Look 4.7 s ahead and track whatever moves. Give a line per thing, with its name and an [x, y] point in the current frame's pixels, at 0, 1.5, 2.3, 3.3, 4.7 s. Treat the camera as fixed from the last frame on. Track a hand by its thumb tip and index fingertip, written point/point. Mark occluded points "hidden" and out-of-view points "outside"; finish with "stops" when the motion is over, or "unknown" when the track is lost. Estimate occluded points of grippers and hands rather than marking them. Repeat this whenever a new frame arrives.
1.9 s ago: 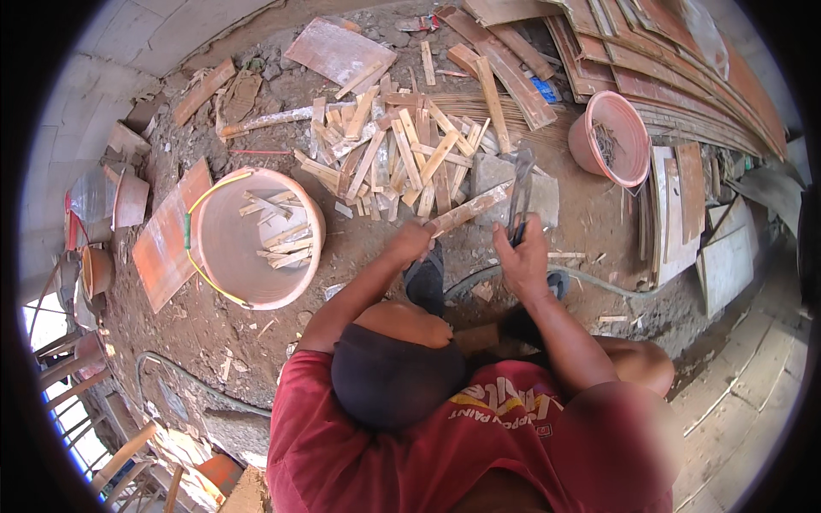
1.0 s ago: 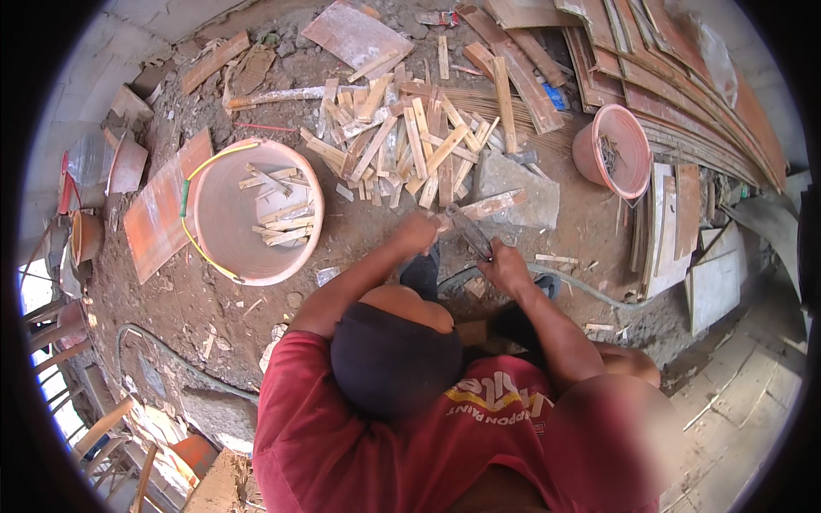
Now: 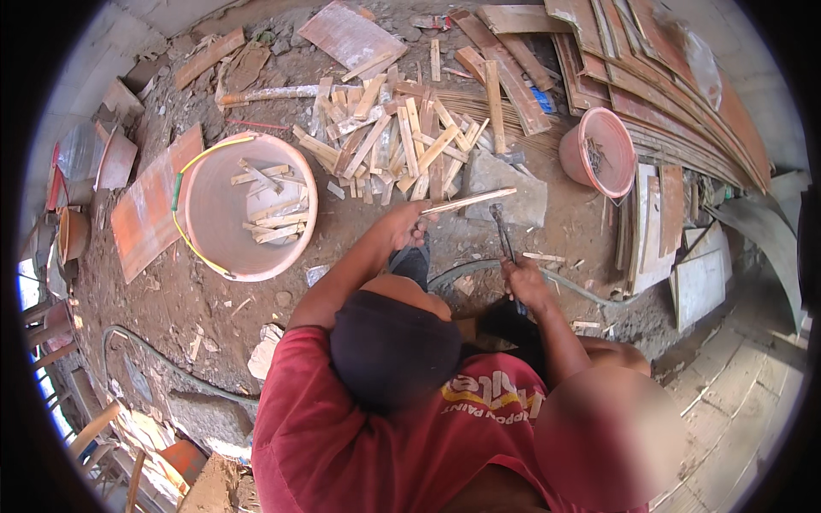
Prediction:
metal pincers: [507, 246] [506, 232] [496, 206] [524, 226] [505, 264]
long white-stained brown wood strip: [464, 201] [471, 205] [468, 200] [528, 144] [487, 168]
left hand: [429, 206]/[435, 218] [451, 208]/[449, 239] [444, 218]/[441, 212] [467, 179]/[460, 153] [485, 246]/[460, 150]
right hand: [504, 260]/[503, 269] [512, 253]/[506, 225] [522, 205]/[521, 198] [521, 249]/[507, 257] [490, 254]/[489, 259]

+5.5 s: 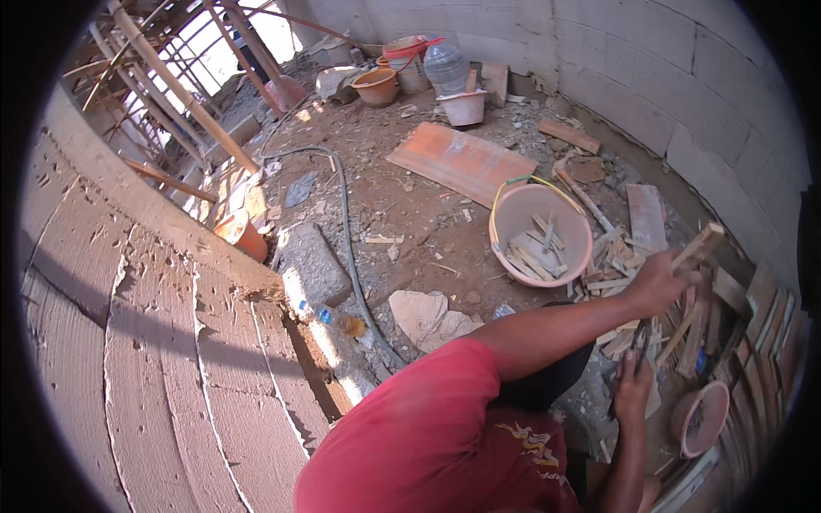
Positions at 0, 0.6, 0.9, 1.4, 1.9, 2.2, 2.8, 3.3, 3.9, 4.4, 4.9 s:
metal pincers: [636, 359] [632, 376] [631, 382] [625, 371] [644, 361] [650, 369] [646, 373] [674, 366] [661, 357] [646, 361] [654, 380]
long white-stained brown wood strip: [680, 263] [674, 294] [678, 308] [675, 292] [643, 289] [639, 294] [639, 315] [667, 328] [673, 283] [681, 284] [615, 230]
left hand: [692, 279]/[689, 262] [687, 312]/[676, 318] [690, 326]/[682, 321] [684, 306]/[667, 310] [665, 274]/[660, 281] [661, 281]/[653, 287] [665, 309]/[664, 293] [684, 331]/[690, 318] [687, 287]/[692, 276] [690, 292]/[693, 285] [628, 199]/[625, 202]
right hand: [630, 353]/[619, 362] [628, 384]/[617, 374] [628, 386]/[611, 383] [619, 383]/[616, 372] [647, 390]/[657, 355] [653, 384]/[663, 349] [647, 373]/[654, 376] [675, 368]/[691, 371] [672, 380]/[674, 362] [641, 375]/[639, 382] [642, 384]/[627, 391]

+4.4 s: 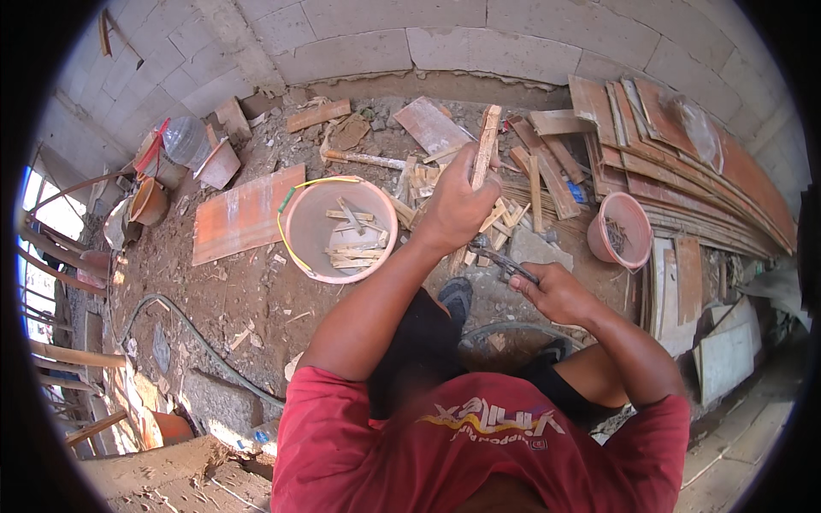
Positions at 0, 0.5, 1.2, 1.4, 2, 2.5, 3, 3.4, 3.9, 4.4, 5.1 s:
metal pincers: [508, 264] [536, 266] [640, 243] [644, 247] [543, 292] [547, 261] [529, 270] [541, 285] [539, 293] [534, 277] [557, 278]
long white-stained brown wood strip: [478, 180] [372, 186] [440, 229] [464, 235] [482, 285] [480, 291] [480, 294] [482, 289] [501, 258] [506, 259] [504, 275]
left hand: [494, 179]/[493, 168] [366, 148]/[365, 154] [474, 208]/[469, 200] [490, 223]/[487, 218] [502, 267]/[500, 272] [501, 272]/[492, 284] [502, 273]/[493, 284] [498, 275]/[494, 276] [495, 257]/[499, 242] [499, 262]/[503, 250] [501, 272]/[505, 262]
right hand: [513, 281]/[520, 284] [526, 280]/[519, 294] [646, 260]/[647, 261] [646, 262]/[650, 261] [536, 311]/[546, 308] [537, 277]/[544, 280] [530, 285]/[535, 289] [536, 292]/[534, 300] [540, 305]/[534, 297] [537, 294]/[534, 283] [569, 292]/[561, 280]

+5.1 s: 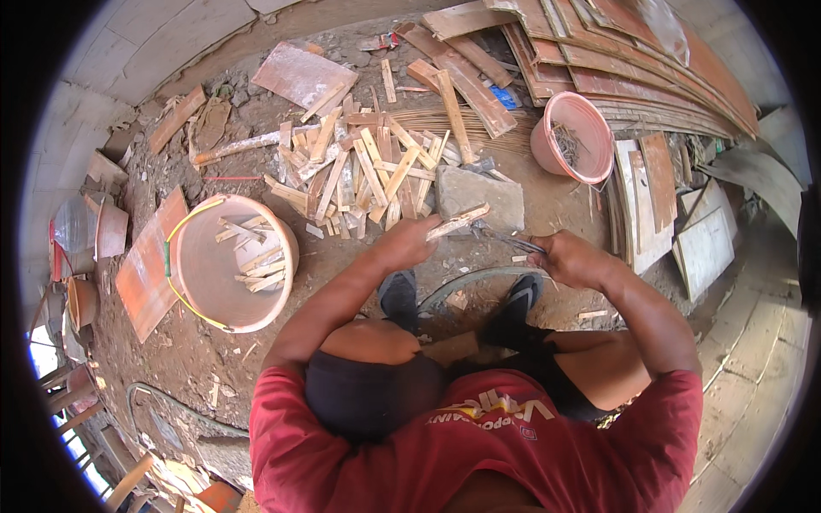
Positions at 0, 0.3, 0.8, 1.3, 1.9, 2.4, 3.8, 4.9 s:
metal pincers: [513, 241] [569, 261] [522, 262] [513, 259] [531, 247] [608, 152] [480, 305] [477, 305]
long white-stained brown wood strip: [443, 228] [413, 243] [441, 214] [436, 219] [410, 199] stops
left hand: [437, 242]/[439, 225] [407, 253]/[408, 239] [460, 216]/[478, 208] [451, 215]/[467, 220] [387, 171]/[377, 170] [379, 189]/[374, 173] [260, 260]/[258, 254] [213, 245]/[219, 240]
right hand: [533, 260]/[518, 241] [599, 267]/[580, 256] [534, 282]/[522, 285] [528, 281]/[510, 278] [528, 257]/[533, 273] [620, 168]/[621, 165] [493, 318]/[495, 313] [486, 318]/[492, 315]

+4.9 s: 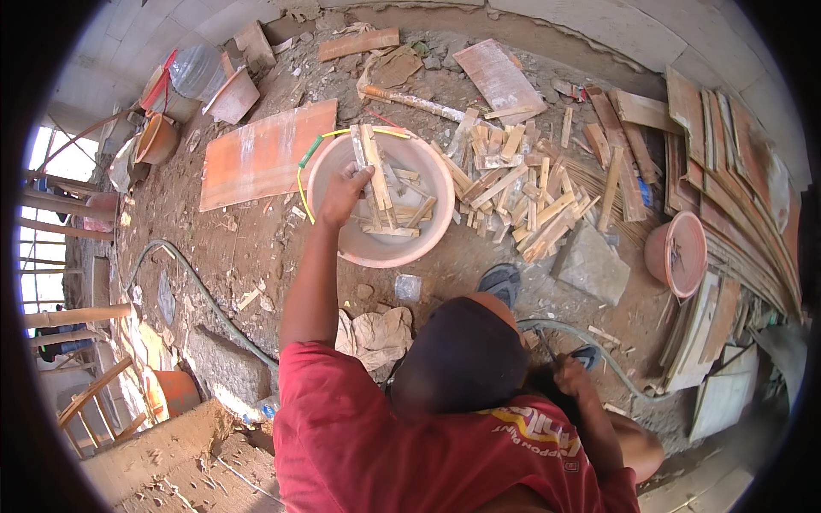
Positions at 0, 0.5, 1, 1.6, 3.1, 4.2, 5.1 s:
metal pincers: [550, 349] [578, 245] [588, 257] [588, 259] [563, 295] stops
wooden-handled hammer: [609, 192] [609, 192] [609, 192] [609, 192] [609, 192] [644, 260] [616, 322]
short pale wood strip: [376, 169] [542, 207] [564, 234] [550, 222] [520, 202] [601, 158] [562, 304]
grey cement-stained wood strip: [363, 174] [516, 222] [550, 285] [562, 260] [537, 202] stops
left hand: [371, 168]/[375, 168] [539, 202]/[545, 201] [560, 194]/[554, 201] [557, 229]/[556, 230] [526, 203]/[522, 204] [591, 168]/[575, 171] [570, 295]/[569, 308]
right hand: [552, 363]/[556, 363] [550, 255]/[546, 260] [560, 265]/[568, 278] [564, 260]/[565, 274] [593, 249]/[595, 233] [637, 285]/[641, 284] [604, 336]/[603, 339]

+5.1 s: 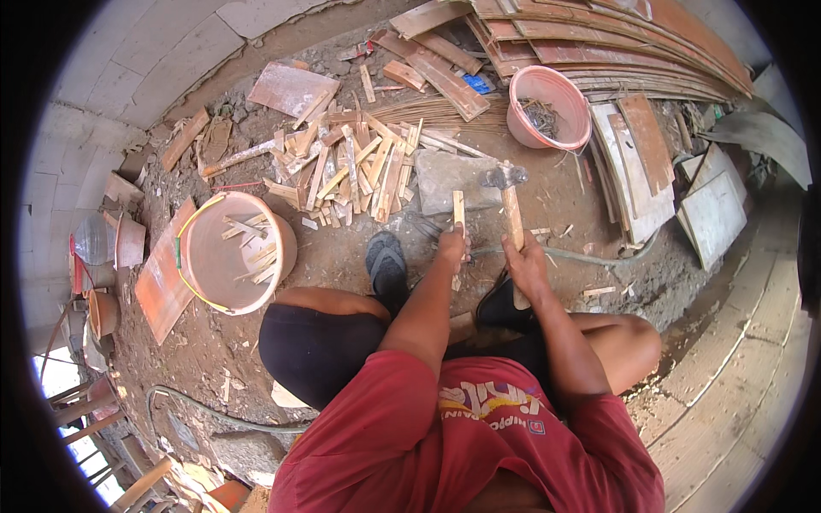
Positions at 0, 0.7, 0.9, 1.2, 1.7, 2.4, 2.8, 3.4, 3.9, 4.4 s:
metal pincers: [431, 228] [431, 228] [431, 228] [431, 228] [431, 228] [431, 228] [431, 228] [431, 228] [431, 228] [445, 240]
wooden-handled hammer: [513, 218] [482, 223] [493, 226] [501, 221] [509, 226] [506, 214] [516, 224] [515, 210] [492, 196] [497, 193]
short pale wood strip: [458, 235] [460, 239] [460, 233] [463, 233] [465, 209] [461, 247] [454, 234] [455, 229] [432, 216] [439, 175]
left hand: [460, 222]/[468, 233] [464, 220]/[471, 232] [465, 218]/[471, 229] [466, 219]/[473, 227] [470, 208]/[483, 210] [472, 239]/[468, 237] [459, 222]/[461, 229] [459, 220]/[461, 229] [423, 191]/[438, 209] [427, 152]/[448, 165]
right hand: [505, 239]/[511, 241] [485, 243]/[499, 241] [484, 243]/[497, 241] [487, 234]/[495, 235] [493, 234]/[494, 231] [504, 236]/[509, 232] [508, 228]/[508, 227] [509, 217]/[508, 212] [482, 198]/[485, 194] [451, 258]/[459, 245]

